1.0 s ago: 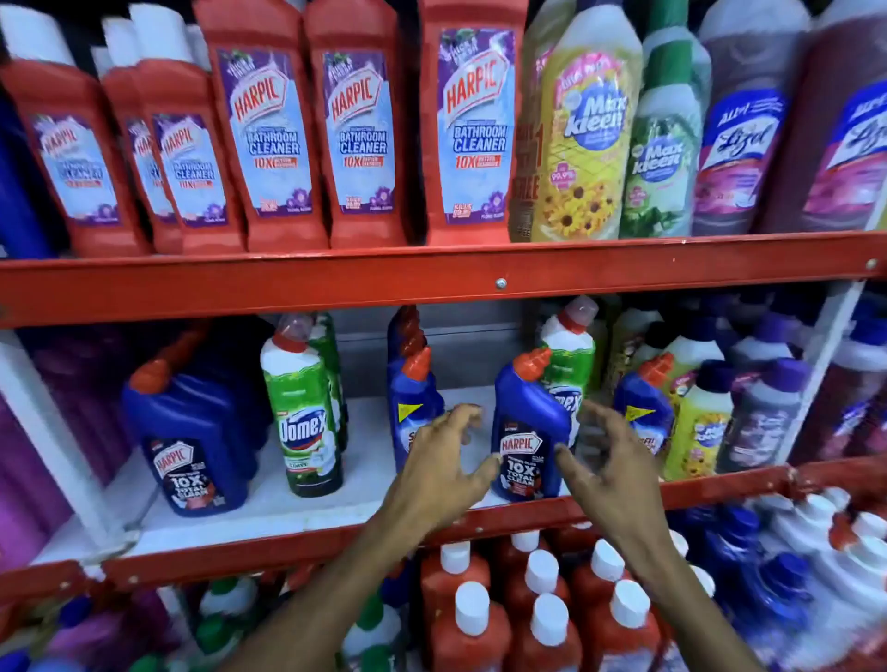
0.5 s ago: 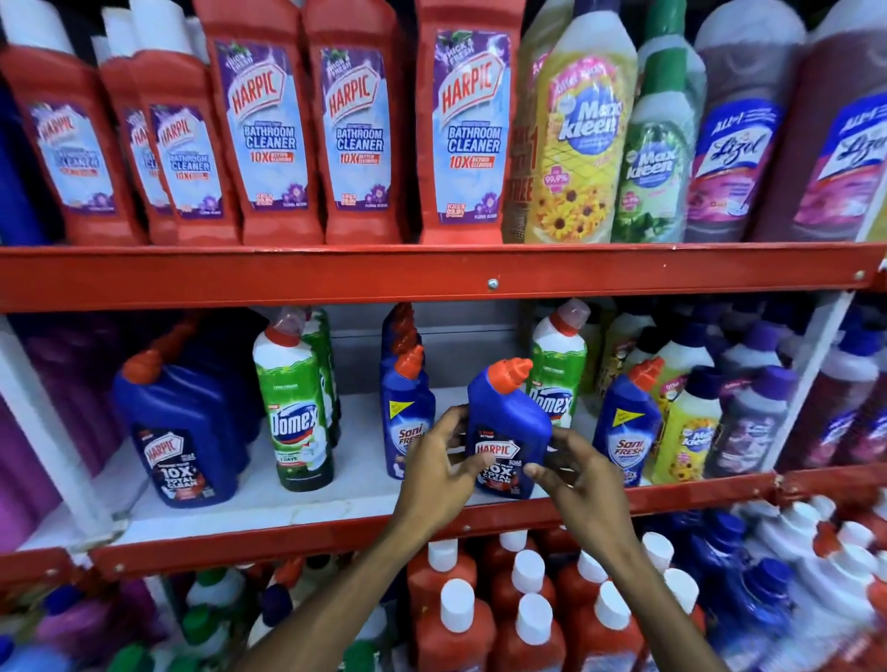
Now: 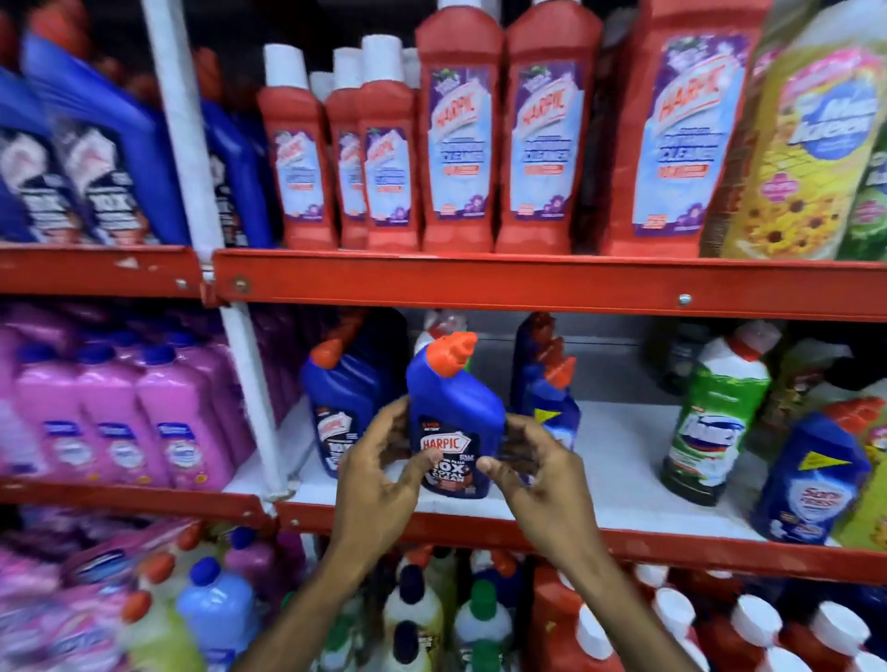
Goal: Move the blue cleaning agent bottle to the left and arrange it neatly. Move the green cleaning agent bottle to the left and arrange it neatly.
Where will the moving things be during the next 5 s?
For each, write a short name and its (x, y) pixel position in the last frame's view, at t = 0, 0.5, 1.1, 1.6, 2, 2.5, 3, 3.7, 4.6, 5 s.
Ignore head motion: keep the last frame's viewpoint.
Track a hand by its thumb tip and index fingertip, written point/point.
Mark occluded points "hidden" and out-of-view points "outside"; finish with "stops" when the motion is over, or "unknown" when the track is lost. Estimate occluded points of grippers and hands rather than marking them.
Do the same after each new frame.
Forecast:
blue Harpic bottle with orange cap: (453, 420) (337, 435) (332, 442) stops
green Domex bottle: (715, 416) (715, 416) (715, 416) (715, 416) (715, 416) (688, 425) (478, 414) (438, 420) stops
left hand: (437, 449)/(422, 395) (321, 466)/(313, 411) (364, 466)/(355, 422) (612, 503)/(622, 434) (682, 449)/(666, 398) (671, 469)/(659, 422) (481, 462)/(462, 419) (438, 472)/(407, 414) (769, 510)/(755, 442) (798, 508)/(778, 469)
right hand: (481, 462)/(486, 424) (357, 461)/(371, 432) (447, 467)/(441, 423) (689, 488)/(702, 441) (721, 475)/(760, 441) (711, 476)/(712, 448) (511, 462)/(510, 434) (467, 470)/(472, 438) (843, 532)/outside (830, 518)/(831, 488)

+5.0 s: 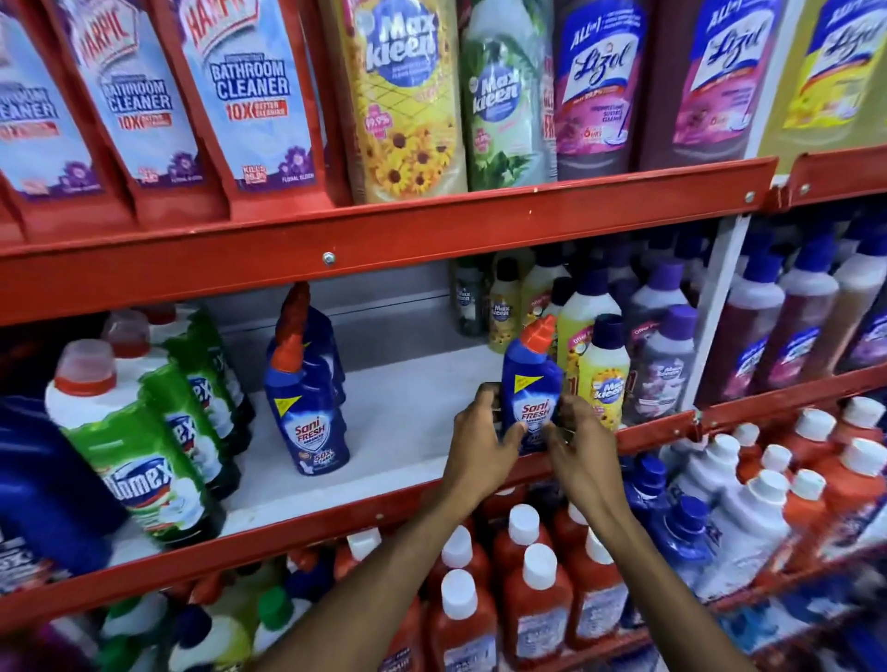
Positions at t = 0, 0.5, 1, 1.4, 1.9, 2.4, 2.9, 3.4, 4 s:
green Domex bottle: (132, 457) (132, 457) (132, 457) (132, 457) (132, 457) (132, 457) (132, 457) (135, 446) (155, 445)
blue Sani Fresh bottle with orange cap: (531, 391) (358, 411) (299, 438) (302, 440) (305, 440) (306, 438) (296, 441) stops
left hand: (524, 423)/(509, 392) (349, 451)/(322, 408) (289, 480)/(267, 442) (275, 462)/(256, 433) (265, 447)/(294, 433) (271, 445)/(294, 431) (191, 518)/(203, 490) (94, 521)/(139, 479) (132, 511)/(158, 472)
right hand: (546, 424)/(547, 398) (380, 452)/(378, 418) (324, 472)/(318, 446) (340, 453)/(348, 418) (337, 453)/(319, 433) (338, 451)/(323, 431) (315, 471)/(295, 450) (179, 498)/(207, 454) (192, 492)/(206, 454)

